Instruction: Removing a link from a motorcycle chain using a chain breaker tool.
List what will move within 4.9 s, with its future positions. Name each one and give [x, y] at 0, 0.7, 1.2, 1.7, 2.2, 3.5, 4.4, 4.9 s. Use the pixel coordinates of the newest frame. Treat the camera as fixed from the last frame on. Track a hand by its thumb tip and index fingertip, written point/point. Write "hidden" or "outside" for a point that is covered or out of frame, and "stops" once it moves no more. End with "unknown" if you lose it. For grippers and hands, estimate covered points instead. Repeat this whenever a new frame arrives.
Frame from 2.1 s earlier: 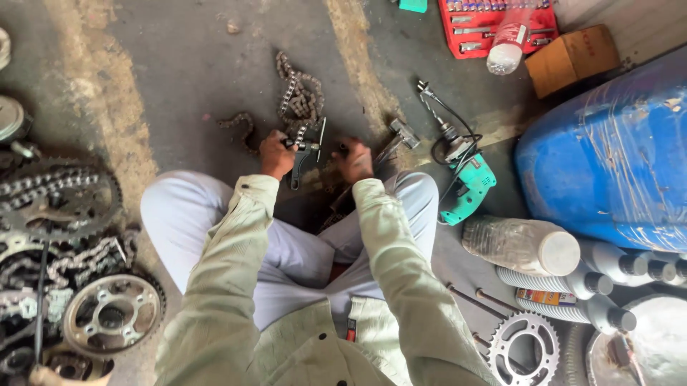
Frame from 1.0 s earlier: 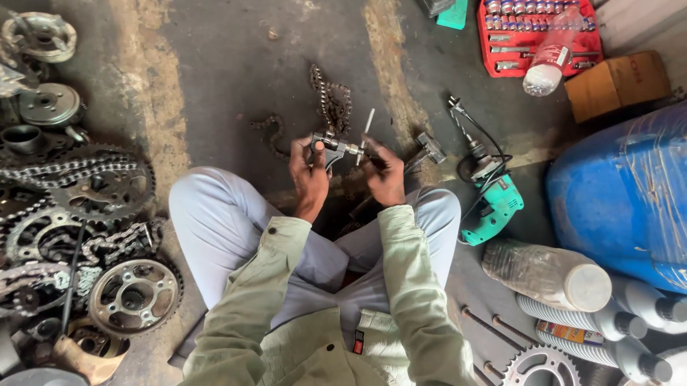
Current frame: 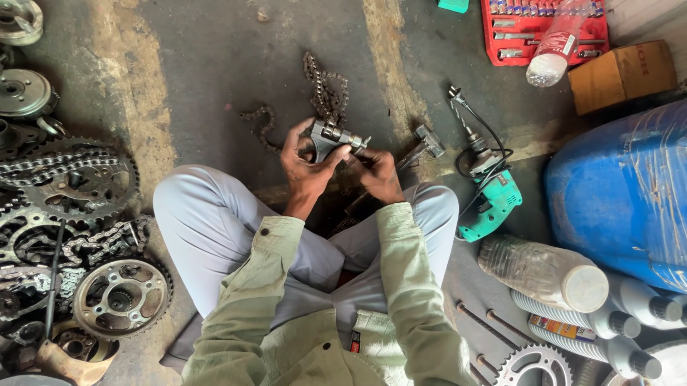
left hand: [347, 148]/[315, 119] [339, 143]/[316, 124] [343, 148]/[319, 128] [343, 150]/[320, 129] [342, 149]/[319, 128] [347, 151]/[319, 123] [346, 151]/[322, 129] [345, 146]/[329, 141]
right hand: [345, 157]/[344, 151] [354, 175]/[361, 166] [370, 150]/[380, 142] [372, 138]/[404, 116] [349, 162]/[355, 142] [360, 154]/[363, 147] [365, 141]/[363, 157] [375, 140]/[363, 148]

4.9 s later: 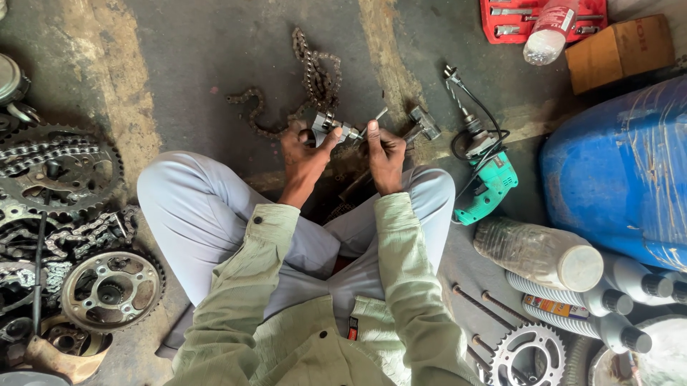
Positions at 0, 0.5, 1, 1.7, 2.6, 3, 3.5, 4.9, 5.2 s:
left hand: [341, 130]/[324, 126] [345, 132]/[332, 154] [348, 135]/[341, 137] [343, 129]/[336, 137] [349, 134]/[340, 140] [350, 133]/[340, 139] [345, 130]/[333, 145] [354, 139]/[348, 150] [359, 139]/[351, 140]
right hand: [372, 124]/[359, 133] [369, 124]/[370, 150] [353, 146]/[357, 128] [340, 154]/[338, 151] [368, 124]/[367, 158] [369, 123]/[369, 160] [372, 124]/[364, 154] [369, 113]/[364, 136] [371, 115]/[362, 142]

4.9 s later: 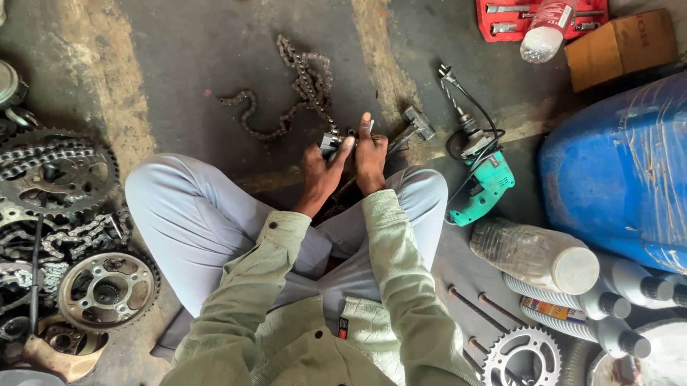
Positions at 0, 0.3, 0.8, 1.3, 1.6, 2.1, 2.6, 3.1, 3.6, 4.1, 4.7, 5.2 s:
chain breaker tool: [336, 143] [339, 142] [332, 153] [342, 167] [350, 167] [315, 148] [311, 140] [306, 134] [308, 135] [303, 133] [305, 131] [310, 131]
rusty motorcycle chain: [307, 85] [303, 85] [317, 101] [306, 116] [317, 121] [298, 107] [283, 96] [282, 90] [285, 90] [287, 89] [292, 88] [298, 84]
left hand: [351, 142]/[346, 153] [356, 142]/[348, 143] [345, 145]/[342, 167] [363, 168]/[325, 168] [369, 171]/[322, 166] [335, 150]/[308, 135] [332, 145]/[304, 131] [321, 134]/[299, 124] [326, 137]/[306, 129] [317, 128]/[302, 128] [326, 132]/[308, 125] [331, 133]/[308, 124]
right hand: [367, 116]/[362, 139] [369, 118]/[360, 145] [363, 129]/[362, 149] [375, 136]/[345, 142] [403, 134]/[371, 151] [344, 154]/[348, 131] [338, 155]/[334, 148] [329, 150]/[325, 128] [327, 158]/[329, 127] [335, 143]/[333, 146] [366, 118]/[333, 129] [403, 111]/[342, 111]

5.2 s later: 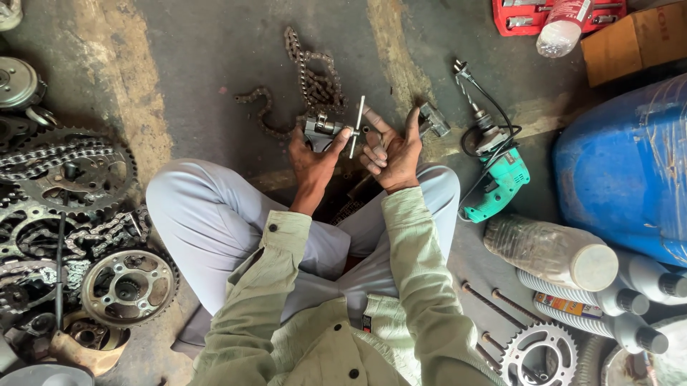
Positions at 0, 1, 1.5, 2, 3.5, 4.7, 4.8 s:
right hand: [421, 108]/[358, 108] [407, 119]/[345, 151] [380, 123]/[333, 165] [383, 119]/[337, 152] [414, 123]/[354, 143] [372, 130]/[337, 174] [374, 125]/[337, 165]

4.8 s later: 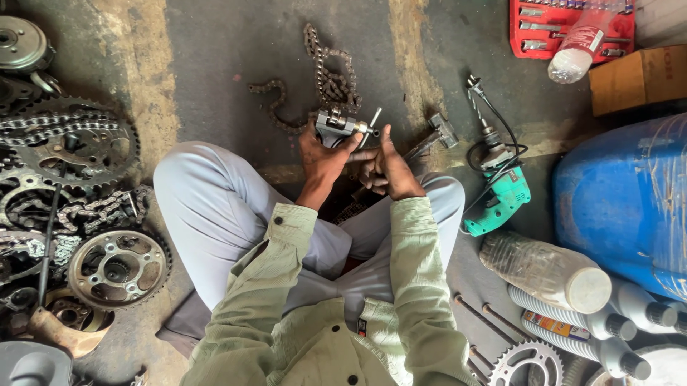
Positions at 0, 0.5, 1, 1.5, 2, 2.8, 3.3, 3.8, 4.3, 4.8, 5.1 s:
right hand: [392, 125]/[349, 162] [414, 117]/[356, 134] [439, 120]/[371, 112] [444, 126]/[376, 120] [420, 125]/[361, 150] [415, 117]/[357, 130] [436, 121]/[369, 112] [426, 127]/[356, 141] [390, 127]/[343, 165] [397, 119]/[349, 145] [408, 115]/[352, 132]

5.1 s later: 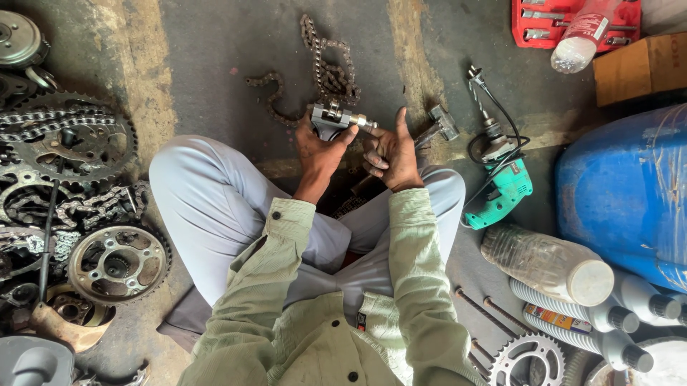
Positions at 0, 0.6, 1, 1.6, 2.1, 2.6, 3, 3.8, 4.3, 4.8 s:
left hand: [357, 126]/[339, 113] [356, 126]/[337, 112] [352, 126]/[336, 112] [338, 108]/[330, 106] [341, 108]/[336, 108] [341, 109]/[336, 105] stops
right hand: [408, 107]/[351, 125] [434, 113]/[369, 105] [427, 117]/[362, 134] [391, 114]/[344, 148] [410, 110]/[359, 129] [436, 110]/[377, 100] [437, 112]/[373, 112] [406, 115]/[347, 148] [428, 106]/[367, 106] [445, 114]/[376, 109]

